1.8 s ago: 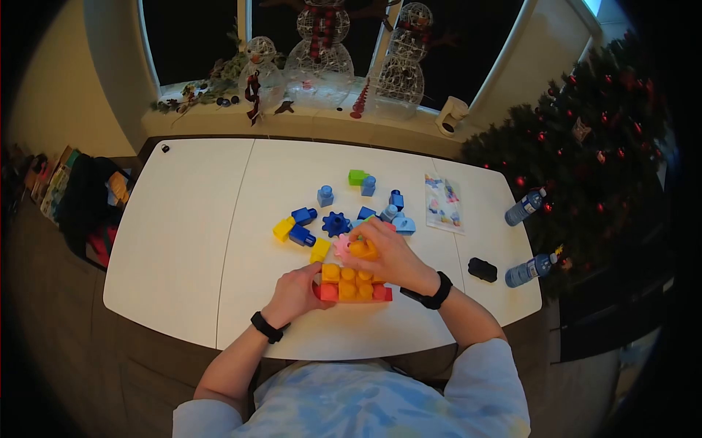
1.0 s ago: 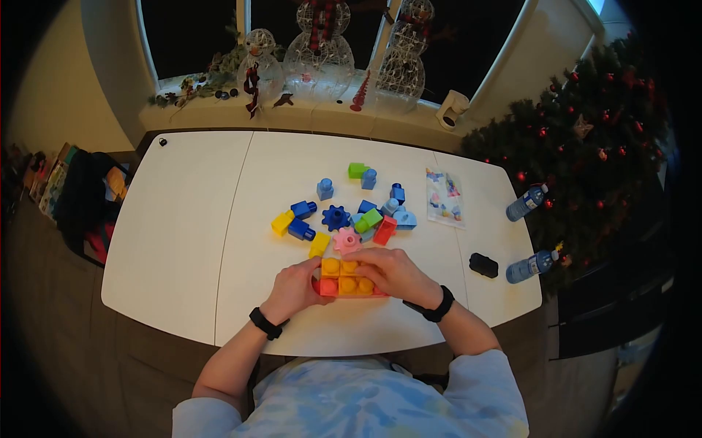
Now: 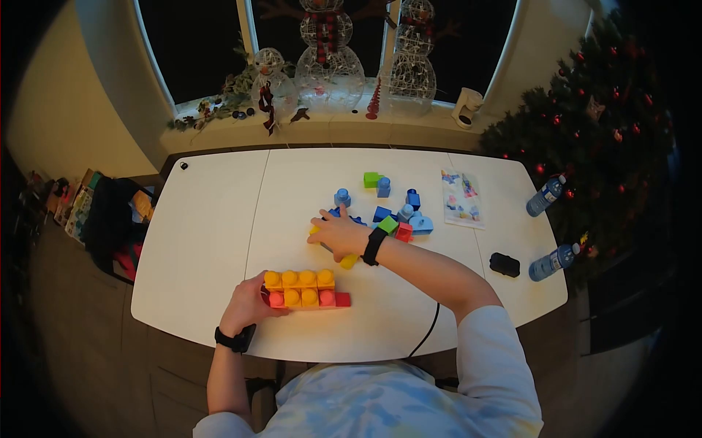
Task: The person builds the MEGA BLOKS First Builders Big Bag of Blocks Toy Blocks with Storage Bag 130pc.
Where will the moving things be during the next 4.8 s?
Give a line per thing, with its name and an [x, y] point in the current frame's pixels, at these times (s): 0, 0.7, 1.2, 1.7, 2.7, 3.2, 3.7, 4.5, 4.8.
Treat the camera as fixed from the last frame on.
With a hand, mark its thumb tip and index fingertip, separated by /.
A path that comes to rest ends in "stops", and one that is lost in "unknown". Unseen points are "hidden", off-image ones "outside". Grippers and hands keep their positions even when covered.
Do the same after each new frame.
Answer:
red and orange block base: [305, 298] [307, 262] [305, 262] [300, 268] [307, 263] stops
orange block: [316, 278] [313, 237] stops
yellow block: [314, 230] [358, 237] [351, 207] [268, 246] stops
yellow block: [349, 261] [383, 266] [381, 274] stops
dark blue block: [316, 222] [316, 222] [316, 222] [316, 222] [373, 224] [357, 227] [292, 234] stops
dark blue block: [340, 246] [375, 251] stops
pink gear: [378, 258] [406, 267] stops
left hand: [290, 311]/[279, 280] [294, 279]/[275, 246] [292, 272]/[276, 242] [296, 271]/[276, 242] [296, 273]/[274, 239] [282, 255]/[273, 236] [281, 255]/[272, 237] [283, 256]/[273, 235] [289, 252]/[279, 228]
right hand: [342, 259]/[310, 239] [363, 240]/[355, 221] [353, 218]/[346, 199] [273, 245]/[259, 234] [382, 218]/[368, 213] [368, 228]/[362, 216] [298, 238]/[288, 220] [297, 236]/[286, 216] [377, 201]/[378, 186]

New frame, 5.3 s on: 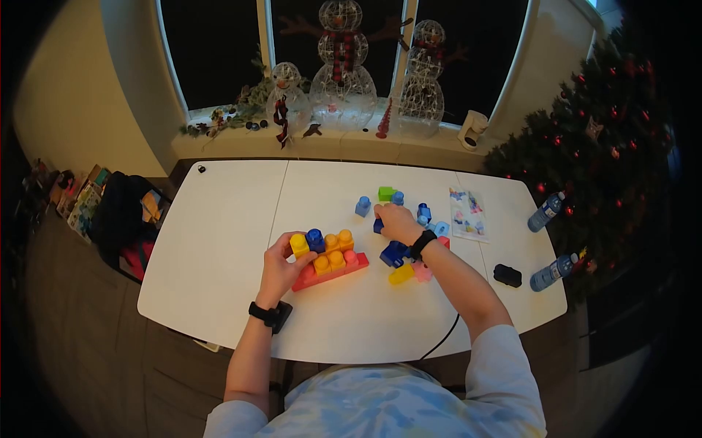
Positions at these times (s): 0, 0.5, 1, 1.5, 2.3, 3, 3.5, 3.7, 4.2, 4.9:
yellow block: [400, 275] [400, 275] [400, 275] [400, 275] [367, 224] [347, 231] [348, 233] [348, 234] [347, 234] hidden
dark blue block: [380, 224] [332, 229] [332, 233] [331, 238] [330, 237] [331, 235] [333, 236] [332, 237] [329, 237] hidden
green block: [385, 194] [385, 194] [385, 194] [385, 194] [385, 194] [385, 194] [385, 194] [385, 194] [385, 195] [294, 239]
right hand: [383, 224]/[379, 216] [335, 238]/[319, 216] [333, 243]/[320, 222] [368, 206]/[365, 184] [373, 234]/[366, 214] [352, 238]/[344, 221] [368, 208]/[362, 187] [382, 190]/[383, 171] [390, 194]/[389, 189] [305, 238]/[290, 226]

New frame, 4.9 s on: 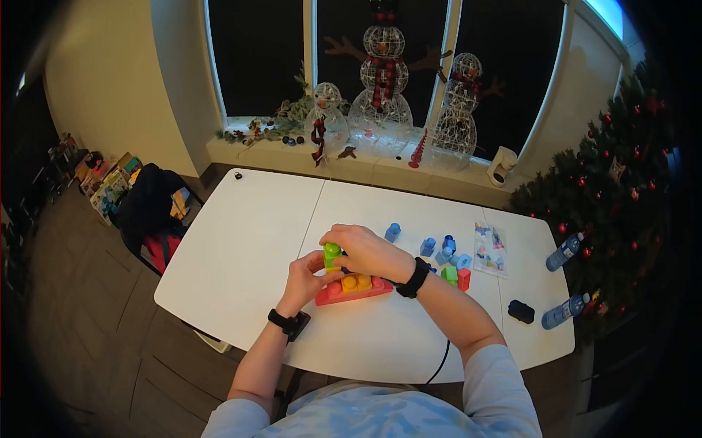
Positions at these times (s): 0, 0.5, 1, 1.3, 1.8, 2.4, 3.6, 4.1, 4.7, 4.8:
dark blue block: [411, 282] [411, 282] [411, 282] [412, 282] [400, 239] [349, 250] stops
dark blue block: [449, 243] [449, 243] [449, 243] [449, 243] [449, 243] [449, 243] [449, 240] [438, 214] [364, 246] [365, 246]
right hand: [338, 255]/[325, 242] [337, 259]/[325, 246] [383, 217]/[389, 192] [410, 277]/[416, 262] [396, 245]/[394, 223] [353, 255]/[340, 229] [451, 237]/[454, 229] [434, 218]/[436, 204] [365, 255]/[359, 234] [364, 255]/[359, 234]

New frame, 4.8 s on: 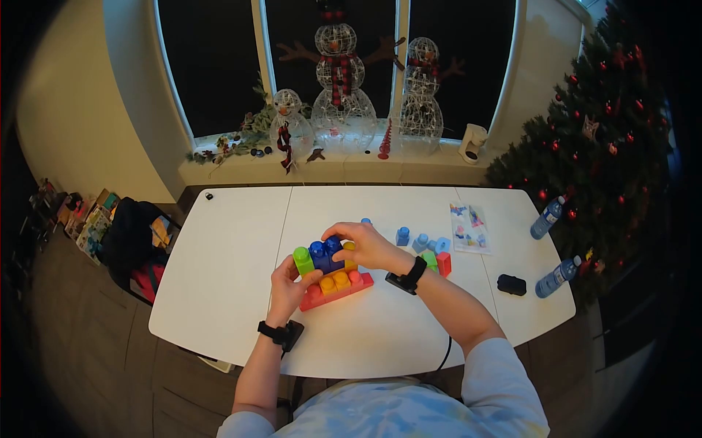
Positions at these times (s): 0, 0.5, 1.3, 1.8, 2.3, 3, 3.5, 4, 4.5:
green block: [429, 260] [429, 260] [369, 235] [351, 244] [351, 243] [350, 244] [351, 255] [351, 249] [350, 243]
medium blue block: [403, 235] [403, 235] [403, 235] [403, 235] [402, 235] [401, 235] [318, 237] [314, 244] [317, 244]
right hand: [334, 256]/[326, 236] [412, 233]/[413, 221] [367, 244]/[363, 218] [351, 254]/[340, 227] [356, 243]/[347, 210] [404, 239]/[398, 224] [324, 242]/[313, 222] [324, 248]/[309, 231] [356, 212]/[347, 198]

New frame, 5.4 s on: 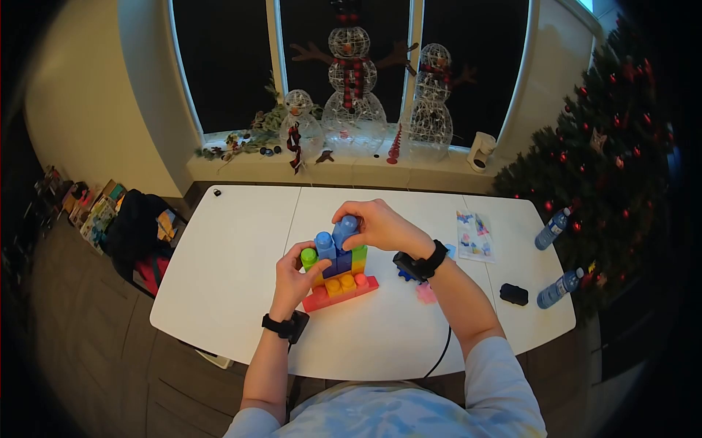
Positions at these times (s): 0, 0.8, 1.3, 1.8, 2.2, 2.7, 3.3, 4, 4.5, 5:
medium blue block: [346, 230] [341, 240] [341, 240] [341, 240] [341, 239] [343, 239] [343, 248] stops
wide light blue sloped block: [430, 276] [430, 276] [430, 274] [418, 278] [413, 281] [406, 280] [333, 232] stops
small light blue block: [427, 248] [427, 248] [427, 248] [427, 248] [427, 248] [427, 248] [427, 248] [427, 248] [427, 248] [379, 203]
left hand: [329, 259]/[318, 244] [327, 259]/[317, 244] [326, 260]/[318, 243] [326, 260]/[317, 242] [327, 259]/[318, 244] [338, 253]/[325, 229] [341, 253]/[332, 239] stops
right hand: [345, 246]/[340, 221] [357, 235]/[350, 195] [436, 278]/[435, 261] [422, 288]/[416, 266] [413, 290]/[413, 271] [410, 288]/[405, 270] [342, 233]/[325, 217] [380, 212]/[374, 179] [433, 248]/[428, 232] [382, 211]/[380, 188]

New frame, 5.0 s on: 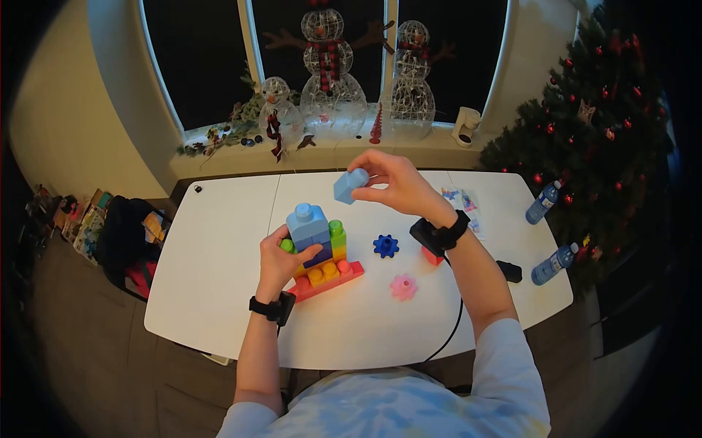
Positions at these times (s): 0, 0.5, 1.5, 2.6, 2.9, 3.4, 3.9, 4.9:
red and orange block base: [325, 278] [323, 279] [328, 276] [335, 254] stops
orange block: [335, 260] [335, 259] [337, 255] [331, 234] stops
yellow block: hidden hidden [299, 264] [304, 236] stops
yellow block: [339, 250] [339, 250] [342, 245] [343, 226] stops
dark blue block: hidden hidden [313, 257] [319, 231] stops
dark blue block: hidden hidden [328, 250] [333, 229] stops
dark blue block: hidden hidden [310, 249] [315, 223] stops
dark blue block: hidden hidden [327, 243] [331, 219] stops
green block: [287, 246] [287, 246] [292, 249] [296, 220] stops
green block: [337, 232] [338, 233] [340, 228] [342, 208] stops
medium blue block: [304, 243] [305, 243] [308, 239] [313, 211] stops
medium blue block: [321, 237] [321, 237] [324, 232] [327, 207] stops
wide light blue sloped block: [307, 222] [307, 226] [310, 219] [313, 192] stops
small light blue block: [350, 185] [297, 203] [304, 193] [309, 169] stops
light blue axle block: hidden hidden [431, 230] [436, 235] [426, 231] [432, 227] [431, 244] [445, 242]
dark blue gear: [385, 245] [385, 245] [385, 245] [385, 245] [391, 245] [395, 241] [408, 235] [415, 250]
left hand: [319, 244]/[307, 228] [319, 243]/[306, 230] [308, 270]/[300, 249] [372, 254]/[367, 238] [392, 248]/[388, 232] [398, 244]/[390, 233] [406, 237]/[400, 226] [403, 246]/[406, 228]
right hand: [354, 193]/[351, 169] [305, 211]/[290, 189] [428, 238]/[427, 214] [428, 234]/[435, 224] [419, 241]/[425, 223] [422, 237]/[436, 220] [435, 219]/[418, 215] [434, 242]/[431, 229]

